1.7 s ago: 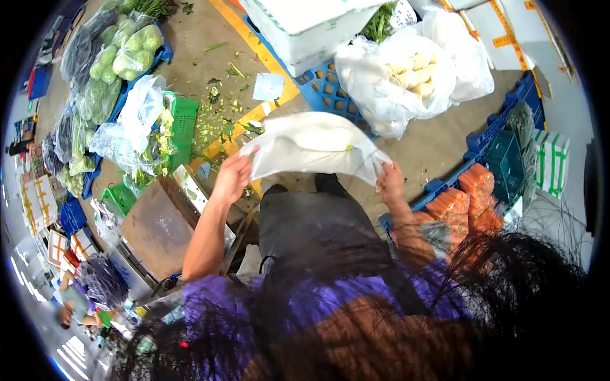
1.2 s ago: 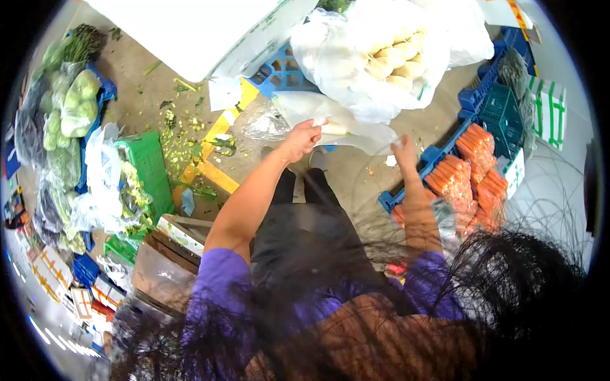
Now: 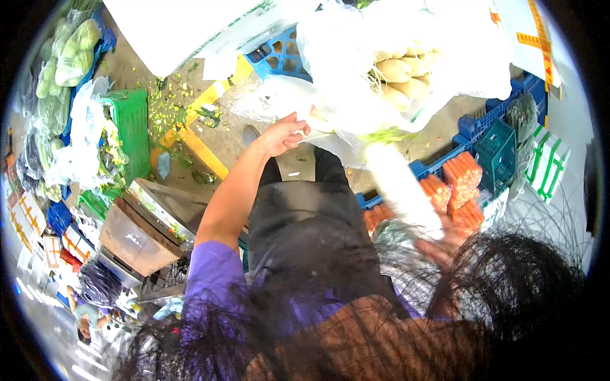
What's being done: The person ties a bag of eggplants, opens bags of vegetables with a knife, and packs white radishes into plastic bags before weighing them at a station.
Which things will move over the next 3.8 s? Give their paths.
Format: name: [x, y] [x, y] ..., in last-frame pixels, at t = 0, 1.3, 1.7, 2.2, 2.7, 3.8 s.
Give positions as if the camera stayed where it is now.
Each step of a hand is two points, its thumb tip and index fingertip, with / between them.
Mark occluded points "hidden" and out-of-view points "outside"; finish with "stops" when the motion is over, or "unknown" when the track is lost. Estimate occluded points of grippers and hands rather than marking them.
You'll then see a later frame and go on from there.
clear plastic carrier bag: [303, 112] [313, 109] [295, 103] [301, 94] [306, 96] [294, 90]
white radish: [412, 89] [395, 76] [352, 170] hidden hidden hidden
white radish: hidden [392, 95] [392, 95] [392, 95] [388, 95] [308, 117]
left hand: [305, 124]/[313, 111] [310, 118]/[316, 104] [306, 119]/[314, 105] [309, 123]/[317, 109] [310, 115]/[314, 108] [293, 116]/[301, 104]
right hand: [415, 233]/[427, 196] [407, 97]/[412, 79] [370, 205]/[383, 180] [342, 121]/[337, 118] [395, 104]/[396, 93] [310, 129]/[315, 122]

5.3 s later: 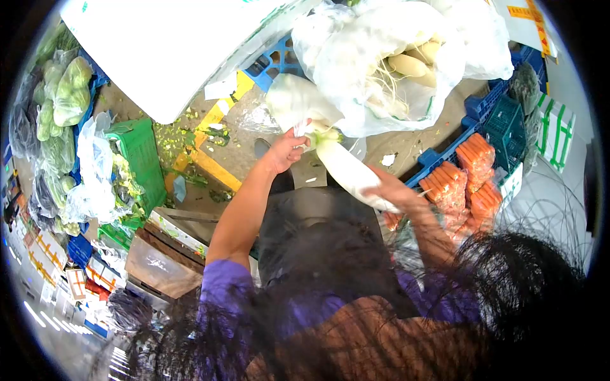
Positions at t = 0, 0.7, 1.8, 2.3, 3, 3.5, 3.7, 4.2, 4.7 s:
white radish: [353, 173] [318, 117] hidden hidden hidden hidden hidden hidden hidden
white radish: [408, 66] [408, 66] [362, 172] hidden hidden hidden hidden hidden hidden
white radish: hidden hidden hidden hidden [429, 83] [336, 160] [319, 118] hidden hidden
left hand: [305, 138]/[310, 122] [306, 141]/[311, 125] [305, 143]/[309, 127] [316, 138]/[320, 122] [314, 130]/[318, 116] [309, 140]/[313, 129] [313, 140]/[318, 130] [323, 134]/[326, 122] [324, 129]/[328, 118]
right hand: [366, 190]/[363, 171] [365, 129]/[355, 127] [382, 201]/[390, 167] [398, 82]/[395, 80] [446, 89]/[428, 85] [345, 171]/[342, 152] [316, 140]/[320, 120] [370, 67]/[374, 60] [373, 77]/[381, 69]

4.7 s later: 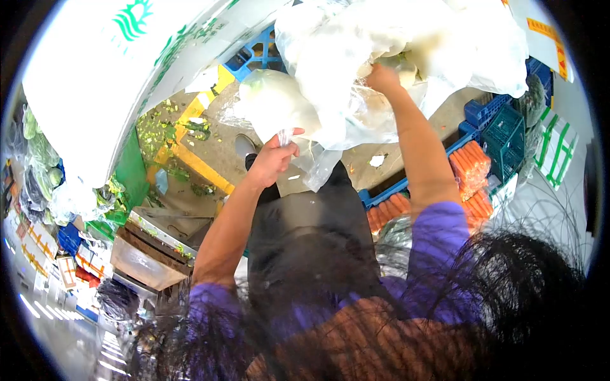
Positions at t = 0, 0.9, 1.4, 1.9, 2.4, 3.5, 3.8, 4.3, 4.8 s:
clear plastic carrier bag: [281, 110] [277, 108] [282, 112] [284, 114] [284, 116] [284, 117] [277, 141] [250, 252] [151, 310]
white radish: [366, 70] [297, 158] [300, 135] hidden hidden hidden hidden hidden hidden
white radish: hidden hidden hidden [393, 59] [395, 65] [309, 158] [294, 194] hidden hidden
left hand: [293, 148]/[300, 134] [275, 157]/[285, 143] [278, 155]/[288, 137] [282, 163]/[291, 146] [281, 159]/[289, 143] [270, 168]/[278, 155] [248, 206]/[253, 204] [196, 323]/[199, 325] outside
right hand: [362, 82]/[374, 71] [302, 158]/[303, 155] [354, 166]/[360, 152] [379, 52]/[392, 42] [405, 67]/[427, 65] [357, 188]/[362, 181] [347, 212]/[354, 210] [274, 341]/[278, 339] outside

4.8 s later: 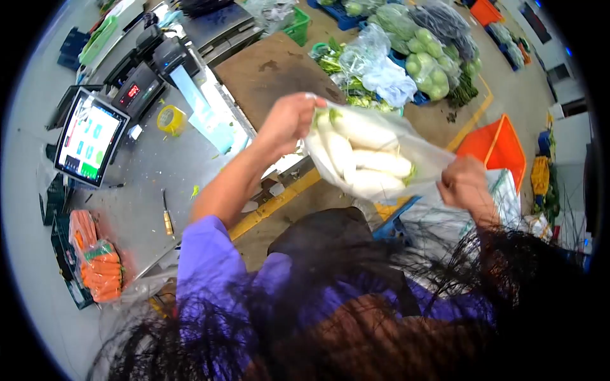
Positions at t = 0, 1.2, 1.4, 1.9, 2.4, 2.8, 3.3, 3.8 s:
clear plastic carrier bag: [367, 154] [291, 74] [288, 73] [290, 73] [293, 69] stops
left hand: [314, 99]/[325, 104] [257, 51]/[261, 49] [258, 50]/[261, 50] [257, 50]/[254, 51] [275, 63]/[269, 56] [384, 125]/[384, 121] [416, 247]/[417, 246] [417, 243]/[419, 242]
right hand: [444, 183]/[453, 184] [325, 44]/[325, 41] [319, 42]/[312, 36] [307, 45]/[298, 38] [391, 198]/[391, 200] [404, 261]/[403, 260] [426, 286]/[428, 292] [433, 297]/[433, 302]

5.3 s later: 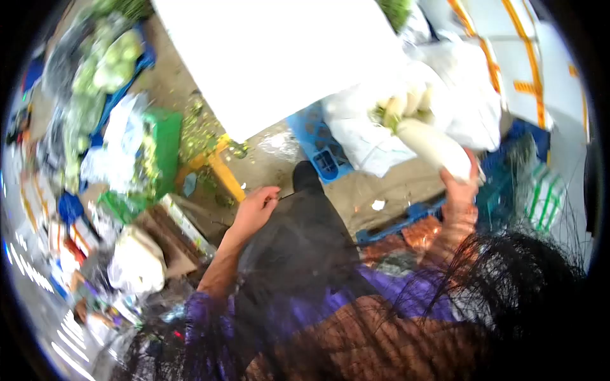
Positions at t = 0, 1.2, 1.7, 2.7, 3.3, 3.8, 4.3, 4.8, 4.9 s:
clear plastic carrier bag: [138, 262] [139, 276] stops
white radish: [434, 148] [132, 314] [129, 304] stops
left hand: [276, 201]/[278, 190] [142, 324]/[142, 323] [139, 318]/[139, 317] [180, 344]/[186, 346] [211, 353]/[214, 354] [206, 354]/[209, 357] [201, 354]/[204, 359] [190, 344]/[192, 350] [183, 341]/[182, 345]
right hand: [442, 168]/[461, 147] [132, 315]/[130, 317] [137, 311]/[133, 315] [123, 275]/[122, 275] [192, 314]/[181, 311] [199, 319]/[186, 308] [200, 312]/[188, 301] [196, 309]/[190, 298] [191, 313]/[189, 304]

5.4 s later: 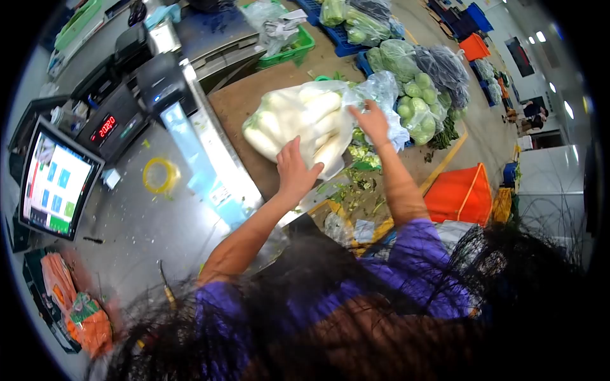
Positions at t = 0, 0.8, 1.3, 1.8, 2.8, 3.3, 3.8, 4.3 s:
clear plastic carrier bag: [303, 126] [314, 123] [321, 119] [310, 120] [323, 113] [298, 135] [287, 139] [252, 146]
white radish: [310, 112] [333, 104] hidden hidden hidden hidden hidden hidden
left hand: [316, 163]/[297, 138] [303, 133]/[303, 124] [360, 125]/[355, 123] [298, 110]/[301, 114] [324, 117]/[327, 114] [328, 151]/[331, 150] [267, 178]/[272, 163] [141, 146]/[139, 142]
right hand: [352, 111]/[366, 105] [368, 135]/[360, 139] [343, 115]/[327, 111] [344, 128]/[340, 129] [349, 112]/[339, 108] [335, 126]/[335, 123] [339, 115]/[340, 105] [174, 125]/[171, 117]

